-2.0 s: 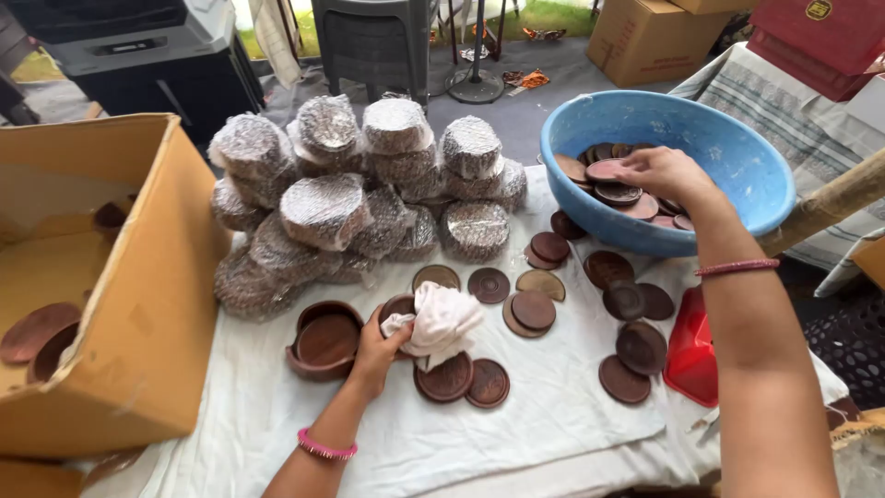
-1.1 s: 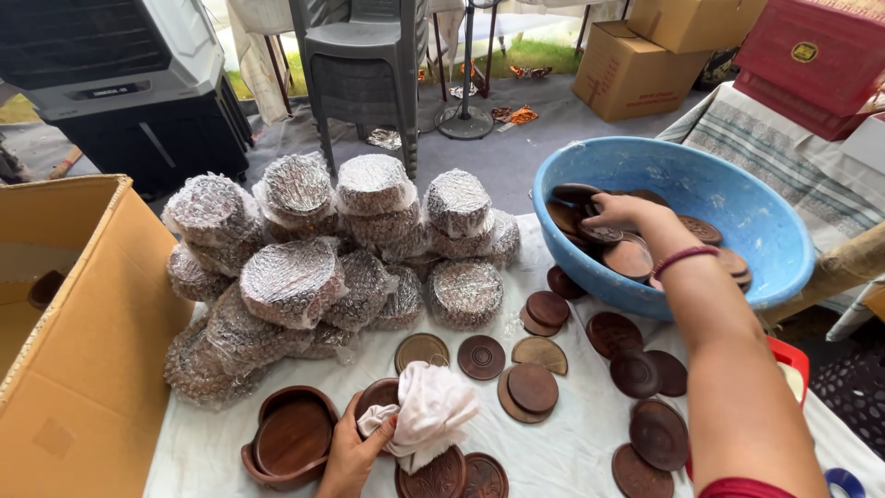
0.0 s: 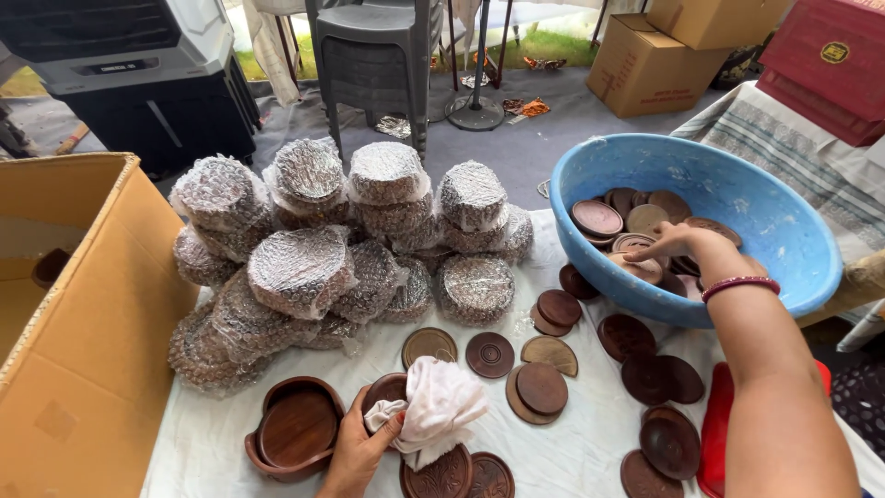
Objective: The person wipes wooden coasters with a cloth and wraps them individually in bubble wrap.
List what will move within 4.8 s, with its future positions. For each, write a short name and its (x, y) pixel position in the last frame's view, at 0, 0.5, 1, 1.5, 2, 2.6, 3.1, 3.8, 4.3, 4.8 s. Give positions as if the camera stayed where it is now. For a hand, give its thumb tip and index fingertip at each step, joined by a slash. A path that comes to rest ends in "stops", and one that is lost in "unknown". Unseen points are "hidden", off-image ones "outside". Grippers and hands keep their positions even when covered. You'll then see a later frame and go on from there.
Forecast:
white cloth: (440, 405) (439, 403) (428, 376) (410, 398) (387, 357) (391, 367) (404, 378) (404, 379) (411, 371) (408, 364)
small dark wooden coaster: (389, 393) (390, 390) (379, 368) (382, 364) (391, 366) (386, 372) (394, 360) (388, 372) stops
bunch of wooden coasters: (636, 260) (637, 254) (563, 305) (524, 409) stops
light brown wooden coaster: hidden hidden (565, 350) outside stops
left hand: (403, 411)/(396, 387) (405, 404)/(398, 382) (396, 383)/(386, 359) (391, 375)/(388, 352) (367, 355)/(393, 341) (359, 357)/(393, 346) (358, 359)/(398, 350) (353, 363)/(388, 349) (358, 362)/(393, 348) (363, 357)/(398, 347)
right hand: (629, 258)/(658, 235) (627, 270)/(622, 244) (557, 299)/(552, 251) (397, 405)/(397, 380) (389, 381)/(386, 371) (390, 388)/(388, 371) (385, 402)/(383, 387) (395, 393)/(401, 384) (403, 382)/(411, 378) (401, 386)/(402, 372)

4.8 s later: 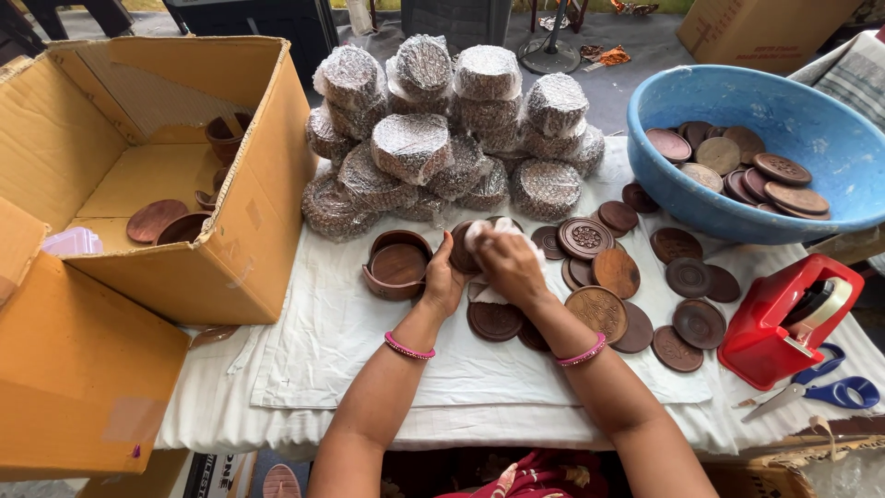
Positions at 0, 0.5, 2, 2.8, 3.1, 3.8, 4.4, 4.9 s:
white cloth: (487, 237) (498, 234) (493, 230) (492, 242) (499, 231) (481, 249) (490, 255) (506, 233)
right hand: (478, 254)/(481, 243) (477, 263)/(474, 250) (472, 260)/(467, 241) (485, 260)/(487, 248) (490, 244)/(504, 211) (494, 255)/(489, 223) (480, 272)/(476, 245) (471, 276)/(467, 255)

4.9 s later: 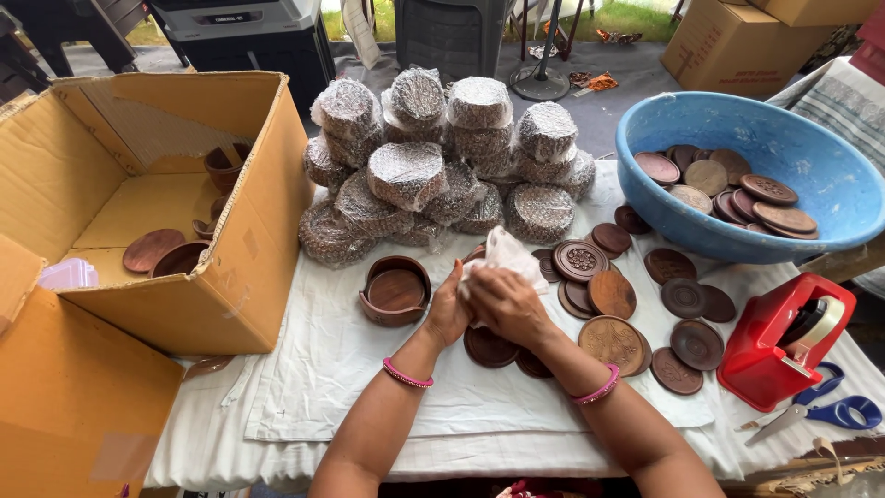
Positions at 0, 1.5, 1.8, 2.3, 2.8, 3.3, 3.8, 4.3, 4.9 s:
white cloth: (506, 257) (485, 291) (493, 296) (546, 271) (491, 286) (500, 243) (487, 250) (503, 276) (492, 263)
small dark wooden coaster: (477, 263) (470, 268) (395, 272) (395, 280) stops
light brown wooden coaster: (610, 344) (610, 344) (610, 344) (610, 344) (623, 285) (495, 256) (465, 270) (466, 259) (474, 260)
left hand: (456, 258)/(484, 248) (458, 262)/(476, 247) (451, 271)/(429, 243) (558, 299)/(548, 265) (588, 323)/(589, 298) (481, 267)/(477, 237) (449, 257)/(474, 241) (442, 260)/(469, 247) (445, 260)/(481, 255)
right hand: (473, 300)/(468, 280) (490, 279)/(489, 255) (495, 282)/(492, 268) (504, 274)/(514, 263) (495, 291)/(486, 279) (499, 259)/(502, 235) (479, 287)/(479, 258) (471, 307)/(471, 291) (474, 292)/(477, 263)

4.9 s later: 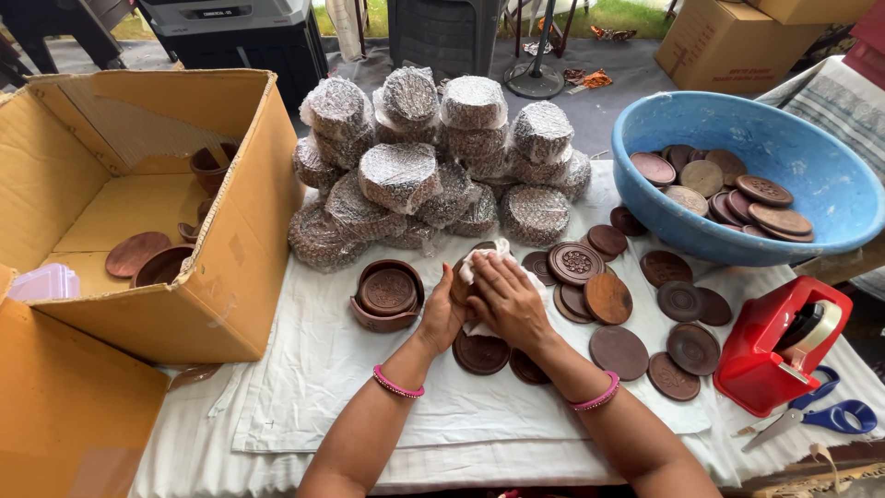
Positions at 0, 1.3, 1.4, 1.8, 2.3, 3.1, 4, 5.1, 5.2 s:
white cloth: (489, 268) (502, 268) (509, 268) (508, 275) (485, 286) (477, 280) (499, 282) (483, 283) (482, 283)
light brown wooden coaster: (473, 273) (464, 270) (462, 272) (474, 273) (464, 272) (463, 272) (455, 267) (472, 271) (474, 276)
left hand: (442, 265)/(478, 260) (440, 264)/(472, 261) (431, 261)/(462, 254) (445, 268)/(474, 265) (430, 263)/(463, 256) (426, 263)/(461, 254) (424, 261)/(460, 257) (438, 264)/(476, 259) (443, 266)/(476, 259)
right hand: (471, 298)/(474, 269) (458, 330)/(457, 310) (462, 316)/(466, 301) (460, 327)/(454, 298) (472, 293)/(479, 266) (465, 305)/(477, 257) (460, 334)/(457, 308) (460, 320)/(458, 277) (466, 305)/(468, 262)

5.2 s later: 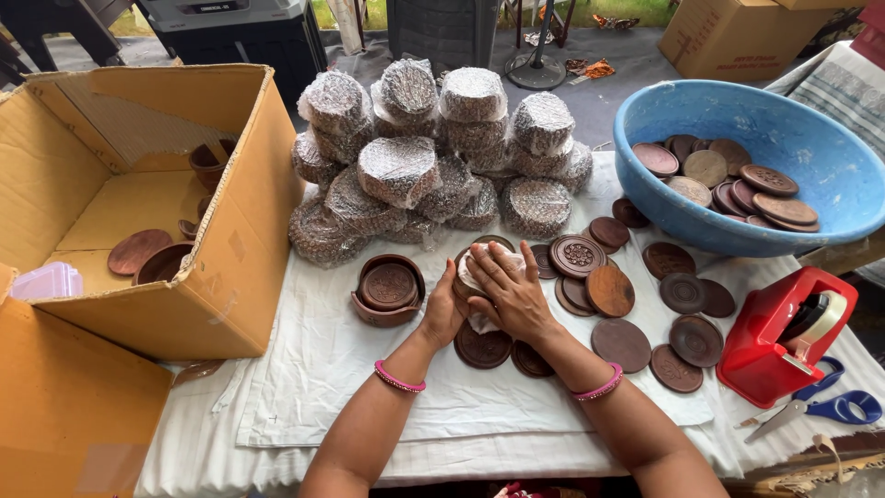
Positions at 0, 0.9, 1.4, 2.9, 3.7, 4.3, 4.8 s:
right hand: (468, 300)/(470, 257) (474, 291)/(484, 245) (463, 315)/(468, 256) (481, 285)/(492, 250) (481, 285)/(490, 253) stops

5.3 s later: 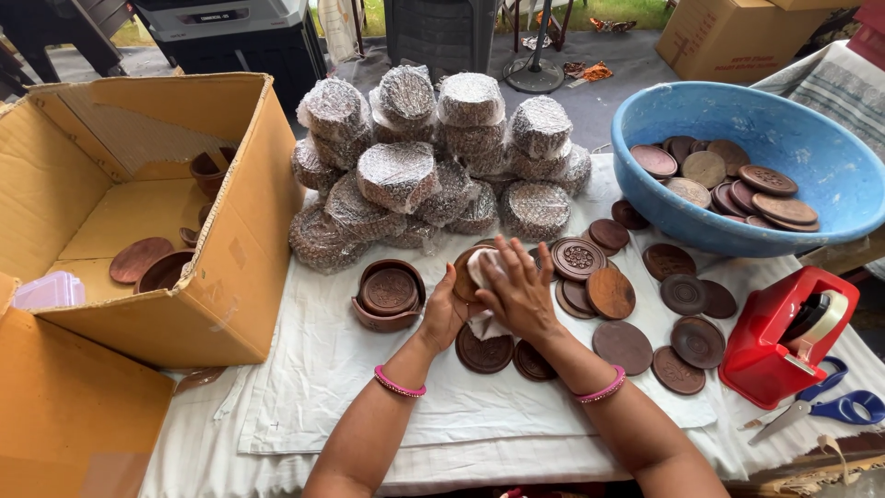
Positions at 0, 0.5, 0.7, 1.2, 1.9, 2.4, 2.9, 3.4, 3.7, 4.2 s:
right hand: (476, 293)/(480, 258) (481, 285)/(487, 253) (462, 315)/(458, 280) (465, 309)/(466, 280) (473, 295)/(474, 259) (485, 282)/(493, 251) (476, 291)/(488, 254) (467, 306)/(469, 265) (463, 321)/(470, 295) (478, 286)/(493, 252)

